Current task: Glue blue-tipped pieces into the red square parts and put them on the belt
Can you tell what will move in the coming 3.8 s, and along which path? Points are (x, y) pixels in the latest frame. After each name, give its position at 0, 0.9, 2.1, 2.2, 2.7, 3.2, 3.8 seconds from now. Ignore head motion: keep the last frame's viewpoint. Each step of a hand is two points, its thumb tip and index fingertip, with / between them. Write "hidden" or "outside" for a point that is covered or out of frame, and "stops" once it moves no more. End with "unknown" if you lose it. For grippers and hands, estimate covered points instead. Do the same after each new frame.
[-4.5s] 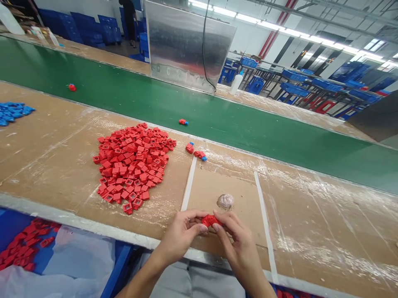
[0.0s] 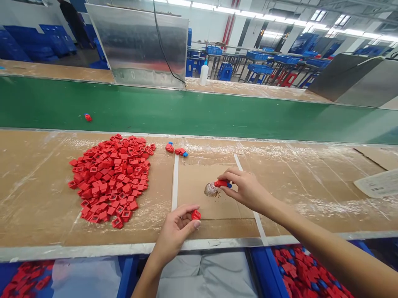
blue-tipped red piece: (223, 184) (218, 184) (200, 208) (201, 208) (200, 211) (197, 214) (208, 214)
left hand: (200, 221)/(200, 208) (200, 220)/(202, 207) (201, 220)/(203, 209) (201, 220)/(203, 209) (200, 219)/(203, 210) (199, 223)/(203, 215) (203, 223)/(207, 220)
right hand: (223, 185)/(219, 183) (219, 184)/(218, 186) (206, 213)/(204, 209) (207, 213)/(204, 209) (205, 219)/(203, 218) (206, 223)/(199, 218) (211, 222)/(205, 215)

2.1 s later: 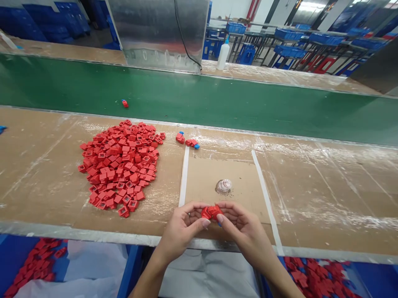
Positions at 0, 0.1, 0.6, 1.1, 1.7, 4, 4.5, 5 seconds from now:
blue-tipped red piece: (214, 212) (215, 211) (213, 214) (210, 216) (222, 218) hidden hidden hidden
blue-tipped red piece: (125, 103) (125, 103) (125, 103) (125, 103) (125, 103) (125, 103) (160, 92) (192, 85)
left hand: (211, 220)/(213, 207) (211, 220)/(213, 207) (209, 218)/(213, 209) (208, 221)/(213, 214) (212, 222)/(216, 219) (150, 153)/(158, 153) (155, 151)/(161, 151) (163, 177)/(167, 167)
right hand: (218, 213)/(214, 207) (218, 214)/(214, 208) (215, 219)/(213, 217) (215, 223)/(208, 216) (221, 222)/(215, 215) unknown

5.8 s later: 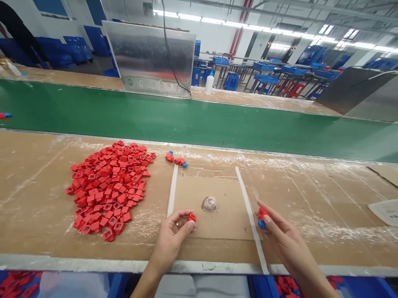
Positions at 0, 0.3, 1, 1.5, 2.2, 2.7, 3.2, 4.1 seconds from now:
blue-tipped red piece: (262, 217) (232, 199) (207, 202) (204, 203) (201, 203) (201, 202) (198, 217) (189, 223)
red square part: (192, 218) (196, 221) (195, 223) (195, 223) (195, 225) (194, 228) stops
left hand: (194, 221)/(194, 213) (198, 224)/(199, 216) (198, 227)/(199, 218) (198, 227)/(199, 218) (198, 229)/(199, 220) (196, 232)/(198, 221) (198, 238)/(198, 225) (197, 234)/(200, 223)
right hand: (263, 215)/(258, 203) (238, 205)/(236, 197) (220, 203)/(215, 202) (219, 206)/(215, 207) (218, 206)/(214, 208) (217, 204)/(213, 205) (221, 221)/(217, 210) (204, 230)/(202, 223)

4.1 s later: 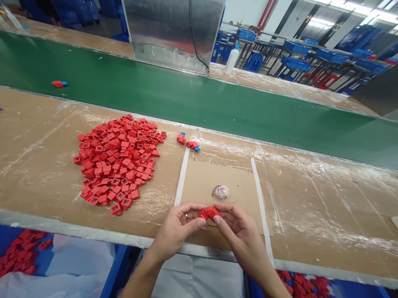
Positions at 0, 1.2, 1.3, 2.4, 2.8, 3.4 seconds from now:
blue-tipped red piece: (213, 213) (217, 222) (218, 221) (211, 226) (214, 222) (217, 217)
red square part: (204, 214) (208, 218) (209, 218) (203, 225) (209, 219) (207, 217)
left hand: (207, 220)/(210, 209) (212, 226)/(213, 215) (212, 226)/(214, 216) (209, 229)/(213, 239) (212, 229)/(208, 211) (210, 222)/(210, 213)
right hand: (216, 217)/(214, 210) (219, 227)/(218, 217) (220, 228)/(219, 217) (216, 232)/(210, 227) unknown

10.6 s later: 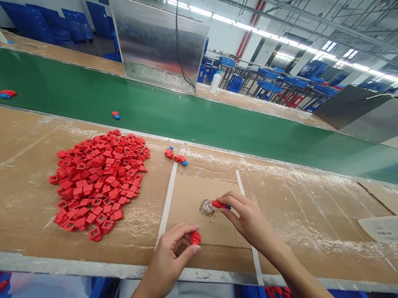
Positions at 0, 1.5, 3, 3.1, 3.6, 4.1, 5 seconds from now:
blue-tipped red piece: (220, 204) (217, 206) (205, 235) (205, 235) (204, 239) (203, 243) (208, 242)
left hand: (199, 244)/(201, 227) (199, 244)/(202, 227) (200, 247)/(201, 229) (200, 247)/(201, 230) (200, 247)/(202, 235) (200, 249)/(204, 240) (202, 245)/(206, 250)
right hand: (222, 205)/(218, 206) (218, 209)/(216, 209) (209, 242)/(204, 227) (209, 243)/(203, 227) (207, 245)/(202, 238) (206, 246)/(198, 239) (211, 246)/(204, 246)

